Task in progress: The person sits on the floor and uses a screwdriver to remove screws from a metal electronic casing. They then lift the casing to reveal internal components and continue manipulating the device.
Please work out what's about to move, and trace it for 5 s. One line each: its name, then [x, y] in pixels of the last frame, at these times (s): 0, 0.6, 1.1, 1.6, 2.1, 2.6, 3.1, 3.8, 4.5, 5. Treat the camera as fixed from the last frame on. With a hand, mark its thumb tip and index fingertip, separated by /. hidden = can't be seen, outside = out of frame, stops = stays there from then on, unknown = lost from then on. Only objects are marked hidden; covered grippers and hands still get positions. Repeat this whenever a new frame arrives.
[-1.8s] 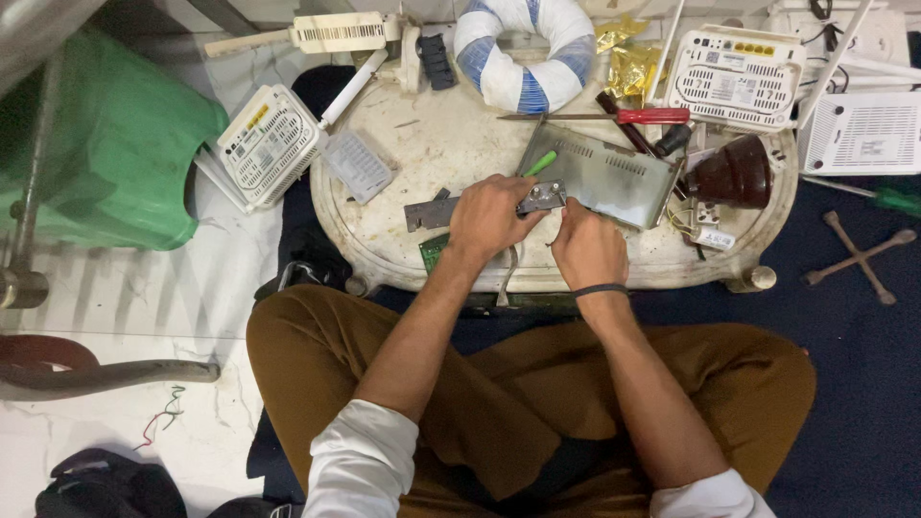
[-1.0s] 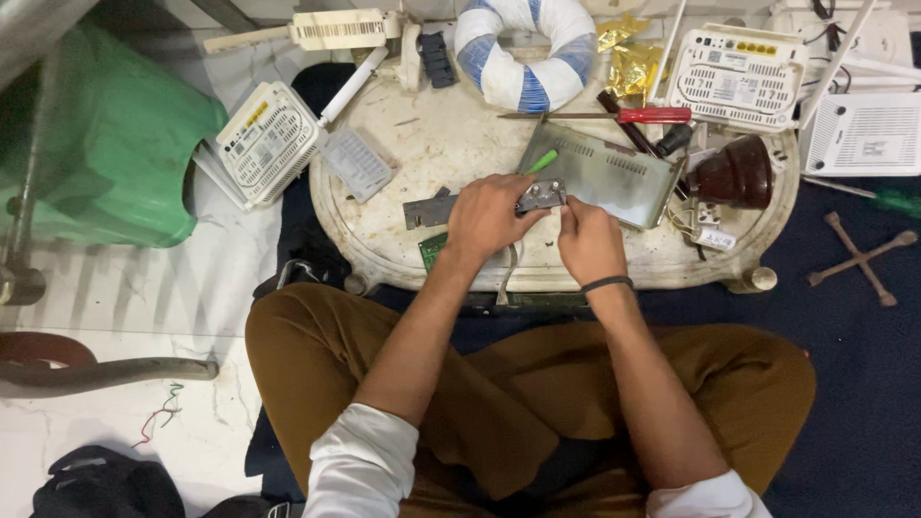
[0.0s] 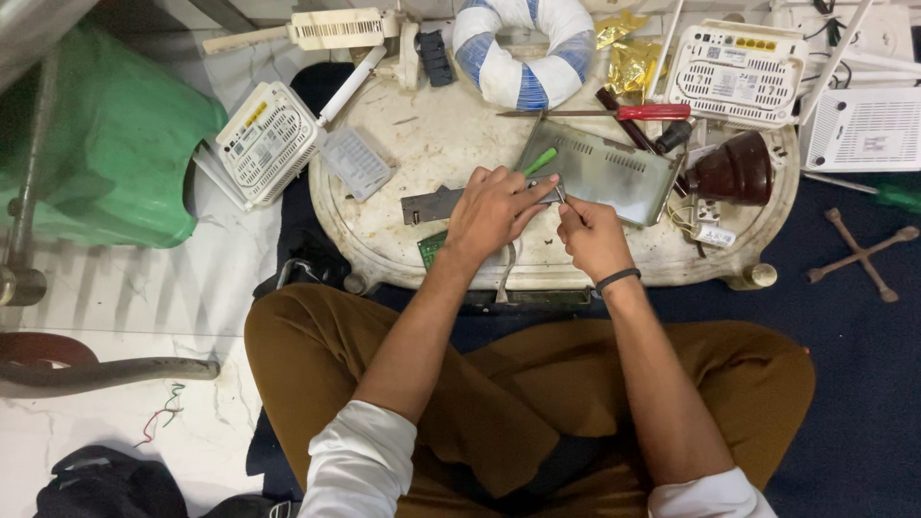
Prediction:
small yellow-handled screwdriver: [568, 206] [570, 205] [569, 206] [569, 204] [568, 205] [569, 204] [568, 203] [598, 194] [585, 199] [590, 199]
left hand: [541, 208]/[560, 179] [541, 210]/[561, 177] [540, 212]/[559, 179] [539, 211]/[560, 178] [540, 211]/[560, 178] [541, 210]/[560, 180] [542, 211]/[561, 179] [542, 219]/[555, 163] [547, 220]/[544, 187] [548, 220]/[544, 186]
right hand: [562, 206]/[549, 216] [564, 204]/[549, 208] [562, 207]/[549, 213] [562, 206]/[548, 209] [562, 206]/[550, 215] [563, 203]/[549, 204] [562, 199]/[560, 206] [571, 189]/[581, 189] [556, 197]/[573, 199] [559, 195]/[567, 197]

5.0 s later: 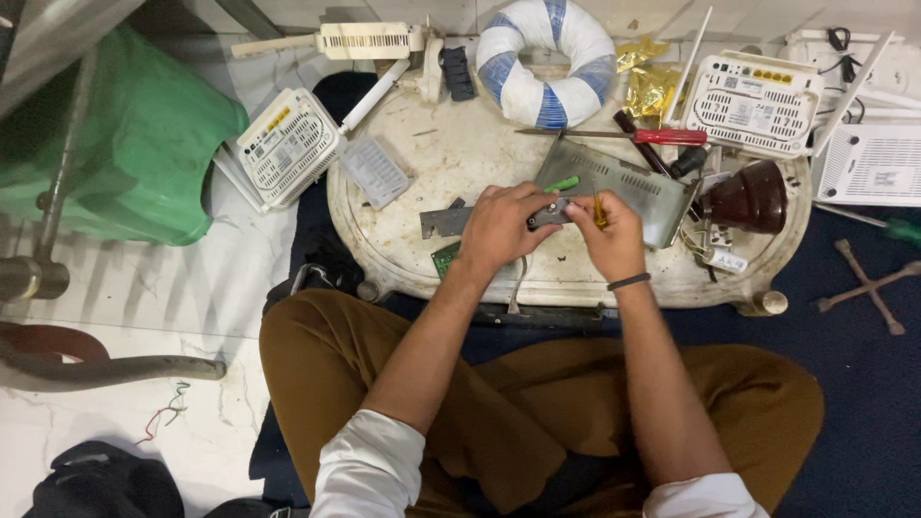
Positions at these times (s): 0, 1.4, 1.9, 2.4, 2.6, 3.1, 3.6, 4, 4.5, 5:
small yellow-handled screwdriver: [599, 213] [593, 199] [567, 199] [565, 189] [560, 193] [567, 184] [575, 183] [572, 182] [561, 186] [604, 191]
right hand: [568, 208]/[576, 210] [579, 213]/[578, 188] [567, 209]/[583, 201] [568, 216]/[581, 202] [573, 215]/[581, 200] [571, 221]/[576, 199] [567, 214]/[585, 201] [567, 210]/[587, 205] [575, 216]/[582, 193] [579, 212]/[582, 197]

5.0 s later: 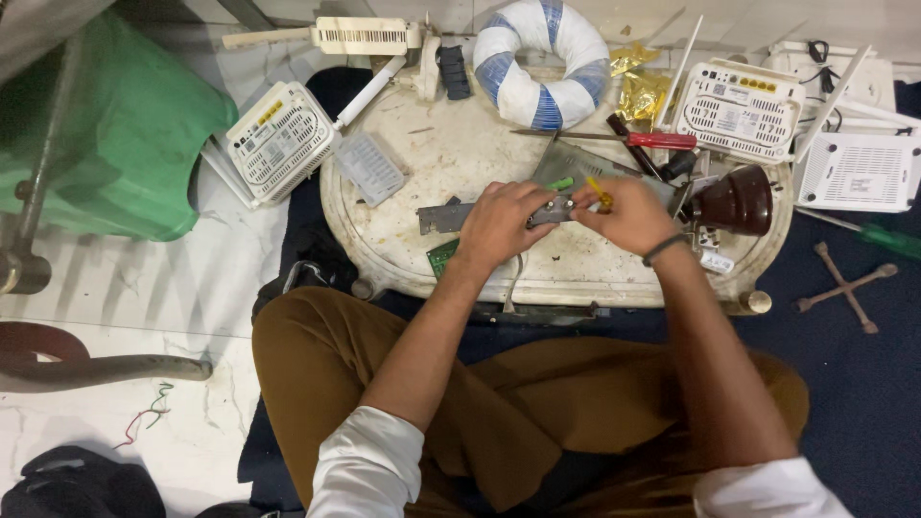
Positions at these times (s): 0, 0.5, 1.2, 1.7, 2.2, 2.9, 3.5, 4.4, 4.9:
small yellow-handled screwdriver: [599, 194] [588, 217] [574, 221] [573, 218] [580, 224] [577, 220] [575, 217] [577, 217] [581, 210]
left hand: [552, 229]/[554, 195] [550, 233]/[564, 197] [550, 225]/[523, 194] [552, 226]/[518, 203] stops
right hand: [574, 215]/[577, 200] [583, 222]/[586, 204] [579, 231]/[571, 200] [577, 229]/[572, 203] [586, 230]/[572, 205] [579, 218]/[576, 202] [580, 226]/[574, 204] [580, 227]/[576, 204] [581, 214]/[580, 200]

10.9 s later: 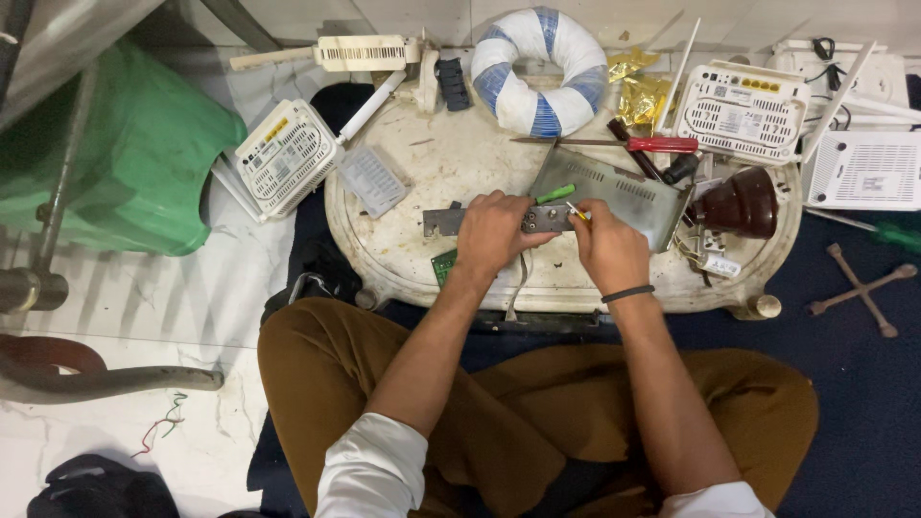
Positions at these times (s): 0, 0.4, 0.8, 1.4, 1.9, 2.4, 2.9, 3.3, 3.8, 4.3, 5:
right hand: [572, 216]/[583, 206] [566, 212]/[585, 207] [568, 213]/[583, 209] [586, 213]/[594, 205] [588, 218]/[581, 193] [587, 226]/[578, 207] stops

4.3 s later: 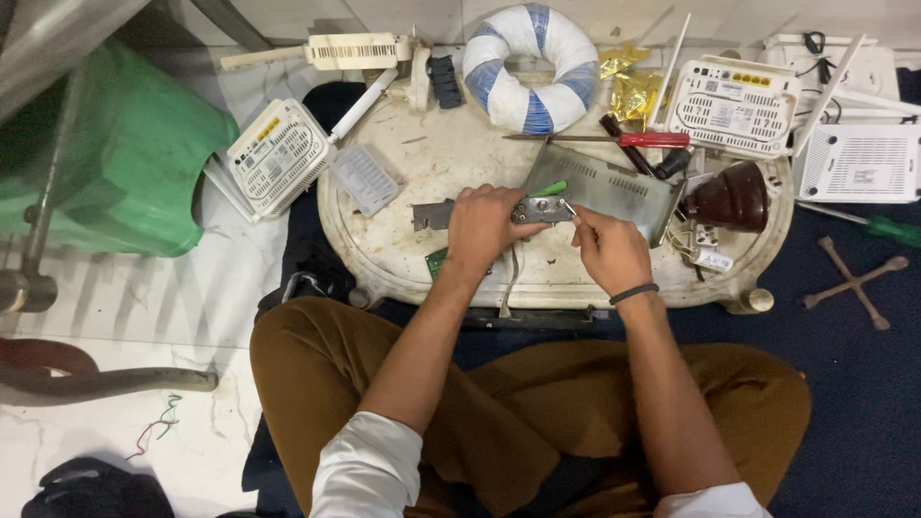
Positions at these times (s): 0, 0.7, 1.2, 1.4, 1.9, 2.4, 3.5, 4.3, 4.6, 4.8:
right hand: [577, 220]/[569, 207] [576, 222]/[567, 206] [572, 219]/[568, 209] [574, 216]/[570, 213] [575, 225]/[565, 210] [573, 222]/[566, 210] [555, 211]/[573, 210] stops

